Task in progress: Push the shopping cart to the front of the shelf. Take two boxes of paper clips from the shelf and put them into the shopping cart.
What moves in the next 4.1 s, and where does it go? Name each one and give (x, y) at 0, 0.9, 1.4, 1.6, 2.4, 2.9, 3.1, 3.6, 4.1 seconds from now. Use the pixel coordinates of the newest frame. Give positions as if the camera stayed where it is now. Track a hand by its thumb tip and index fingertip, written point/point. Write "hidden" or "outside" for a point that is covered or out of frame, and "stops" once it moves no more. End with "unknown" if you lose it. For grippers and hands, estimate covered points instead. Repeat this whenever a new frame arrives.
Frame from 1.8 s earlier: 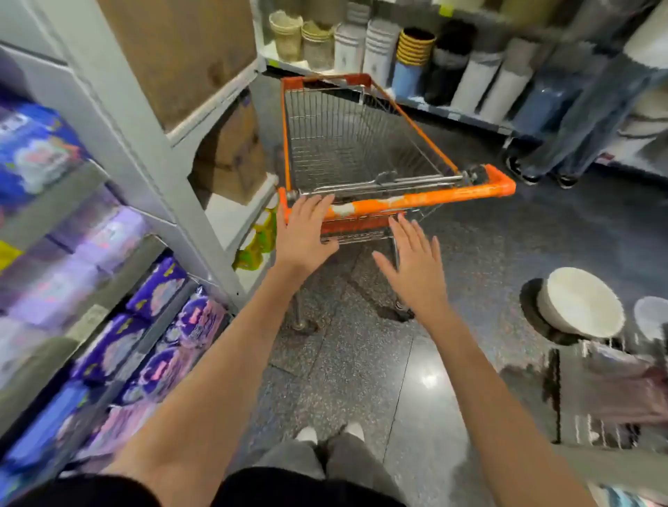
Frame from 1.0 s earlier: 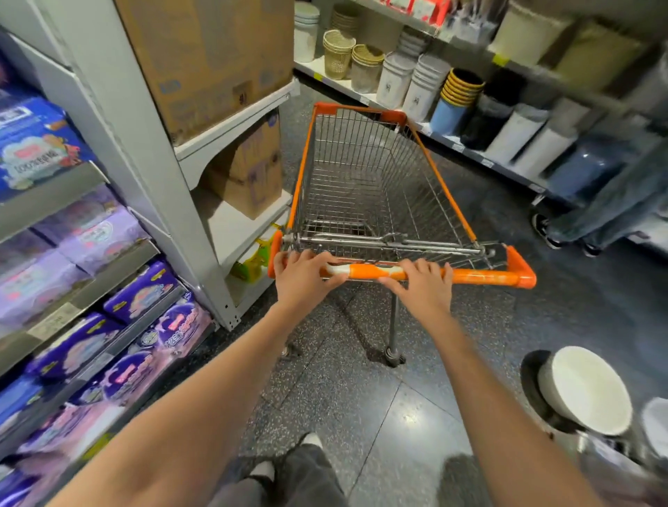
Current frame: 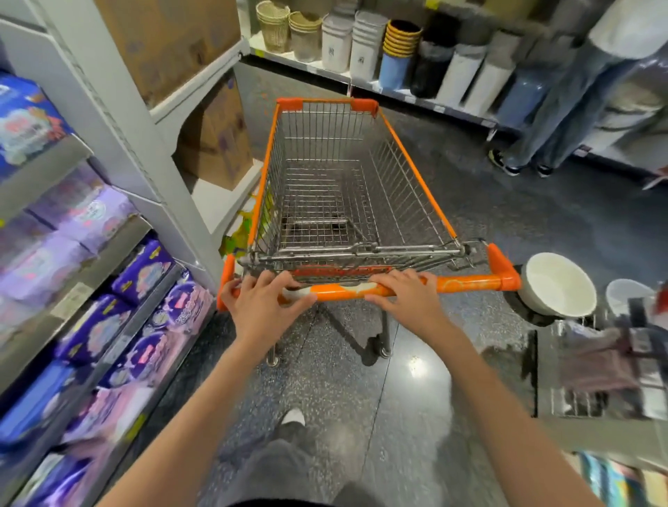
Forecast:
orange-trimmed wire shopping cart: (334, 199) (446, 437) outside outside outside outside outside (283, 388) (283, 388)
left hand: (315, 293)/(296, 292) (293, 485)/(277, 477) outside outside outside outside outside outside outside
right hand: (364, 290)/(366, 276) outside outside outside outside outside outside outside outside

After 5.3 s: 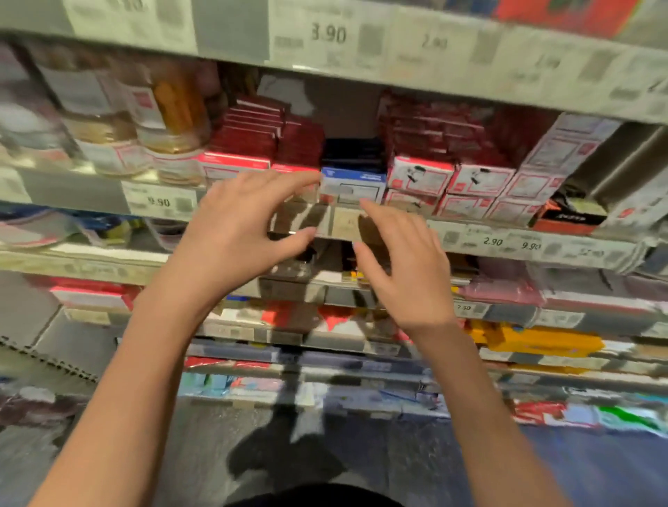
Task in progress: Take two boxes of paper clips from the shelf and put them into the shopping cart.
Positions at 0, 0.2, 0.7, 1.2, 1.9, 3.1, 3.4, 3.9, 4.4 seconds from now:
left hand: (314, 230)/(320, 174) (298, 199)/(314, 141) (295, 137)/(321, 51) outside outside outside outside outside outside
right hand: (360, 237)/(363, 199) (350, 209)/(360, 168) (339, 127)/(362, 71) outside outside outside outside outside outside

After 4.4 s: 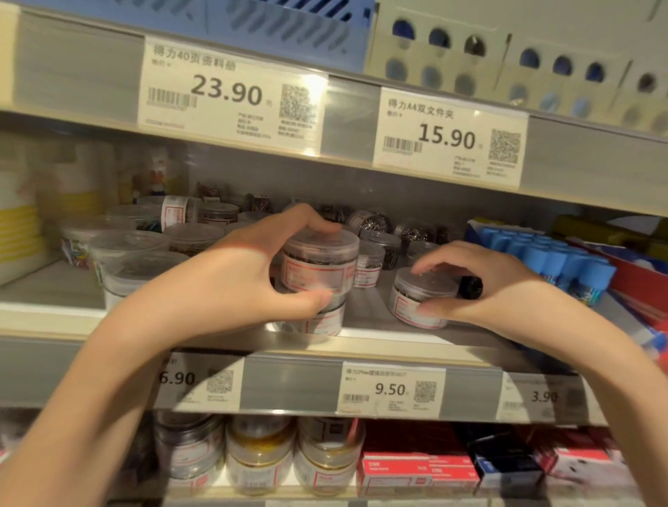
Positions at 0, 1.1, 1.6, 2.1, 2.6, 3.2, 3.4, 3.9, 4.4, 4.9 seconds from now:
clear round paper clip tub: (313, 316) (305, 324) (305, 326) (305, 327) (305, 329) (305, 327) (305, 326) (304, 326) (303, 322) (302, 320)
clear round paper clip tub: (422, 298) (384, 316) (381, 321) (381, 321) (381, 321) (381, 321) (381, 321) (381, 321) (379, 327) (379, 326)
clear round paper clip tub: (423, 254) (423, 254) (423, 254) (433, 279) (430, 299) (433, 298) (432, 283) (398, 266) (394, 268) (387, 271)
left hand: (340, 302)/(355, 241) (339, 313)/(345, 235) (340, 318)/(346, 233) (340, 321)/(347, 233) (341, 319)/(347, 234) (347, 317)/(344, 233) (342, 318)/(344, 231) (356, 305)/(344, 234) (343, 304)/(340, 231) (342, 307)/(340, 246)
right hand: (411, 311)/(406, 273) (399, 332)/(373, 294) (425, 274)/(413, 256) (426, 293)/(410, 257) (428, 320)/(410, 274) (415, 328)/(394, 269) (417, 309)/(397, 257) (392, 295)/(367, 235) (372, 316)/(351, 242) (362, 331)/(373, 324)

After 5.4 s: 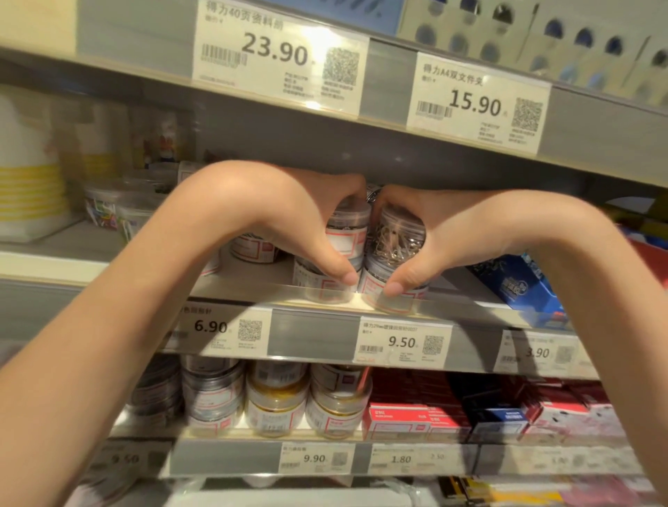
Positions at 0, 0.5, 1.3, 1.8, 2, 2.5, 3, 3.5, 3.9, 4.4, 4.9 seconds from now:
clear round paper clip tub: (326, 280) (324, 282) (325, 266) (430, 397) outside outside outside hidden hidden hidden hidden
clear round paper clip tub: (347, 230) (342, 235) (351, 225) (450, 346) (506, 485) outside outside hidden hidden hidden hidden
clear round paper clip tub: (390, 286) (391, 285) (385, 262) (540, 392) outside outside outside hidden hidden hidden hidden
clear round paper clip tub: (396, 238) (411, 238) (424, 231) (602, 354) outside outside outside hidden hidden hidden hidden
left hand: (359, 284)/(363, 208) (356, 282)/(366, 212) (347, 281)/(374, 179) (453, 417)/(480, 295) outside/(529, 435) outside outside unknown
right hand: (376, 302)/(371, 277) (383, 287)/(380, 218) (380, 283)/(396, 184) (544, 422)/(543, 286) outside/(577, 441) outside outside unknown

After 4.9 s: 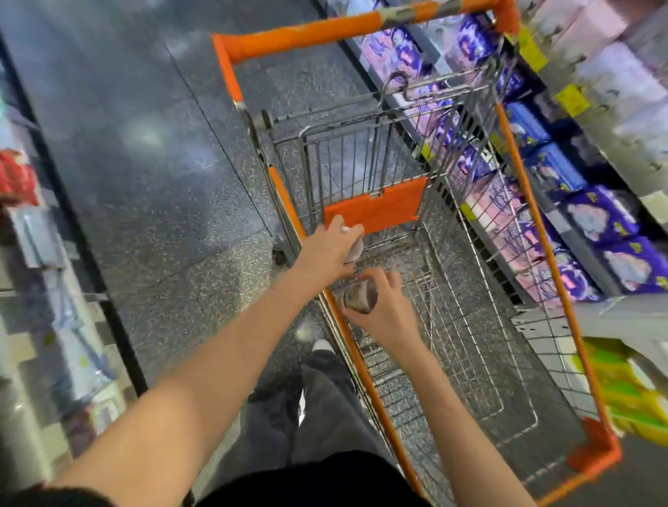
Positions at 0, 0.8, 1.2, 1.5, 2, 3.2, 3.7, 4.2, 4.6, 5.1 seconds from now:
orange-trimmed wire shopping cart: (428, 282) (392, 261) (328, 255) (268, 266) (166, 277) (174, 262) stops
clear round paper clip tub: (353, 248) (310, 260) (242, 282) (178, 309) (79, 352) (112, 294) (162, 301) (164, 309) (171, 304) (120, 314)
clear round paper clip tub: (348, 303) (317, 318) (262, 335) (205, 353) (127, 379) (160, 327) (179, 301) (175, 293) stops
clear round paper clip tub: (361, 296) (326, 309) (273, 323) (219, 340) (140, 362) (166, 313) (180, 290) (170, 280) (162, 276) (152, 270)
left hand: (353, 266)/(357, 236) (299, 278)/(306, 239) (241, 299)/(235, 260) (183, 324)/(163, 287) (94, 360)/(66, 327) (115, 307)/(100, 292) (166, 309)/(153, 299) (171, 313)/(154, 306) (172, 313)/(161, 297) (130, 307)/(122, 285)
right hand: (340, 307)/(360, 277) (312, 328)/(319, 289) (267, 346)/(265, 304) (215, 366)/(207, 326) (128, 389)/(128, 353) (159, 334)/(160, 305) (177, 303)/(175, 280) (172, 292)/(162, 271) (159, 291)/(154, 263) (130, 277)/(126, 254)

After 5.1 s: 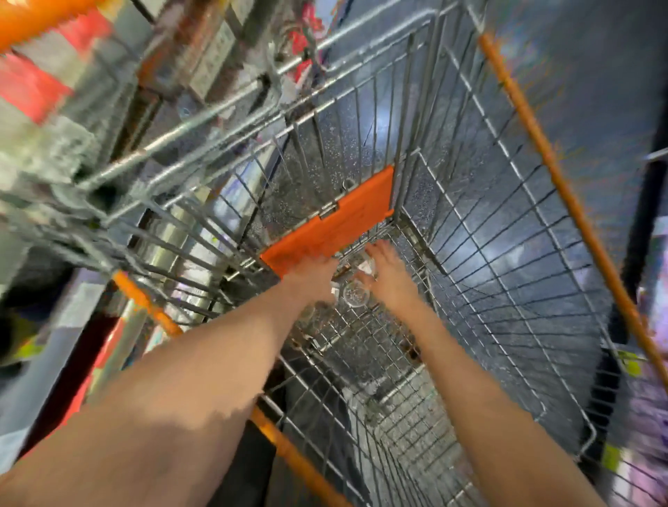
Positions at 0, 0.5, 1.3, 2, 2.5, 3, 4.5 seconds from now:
clear round paper clip tub: (323, 306) (301, 328) hidden hidden hidden hidden hidden
left hand: (330, 300)/(335, 265) (312, 276)/(317, 225) unknown
right hand: (354, 273)/(366, 242) (317, 264)/(317, 212) unknown

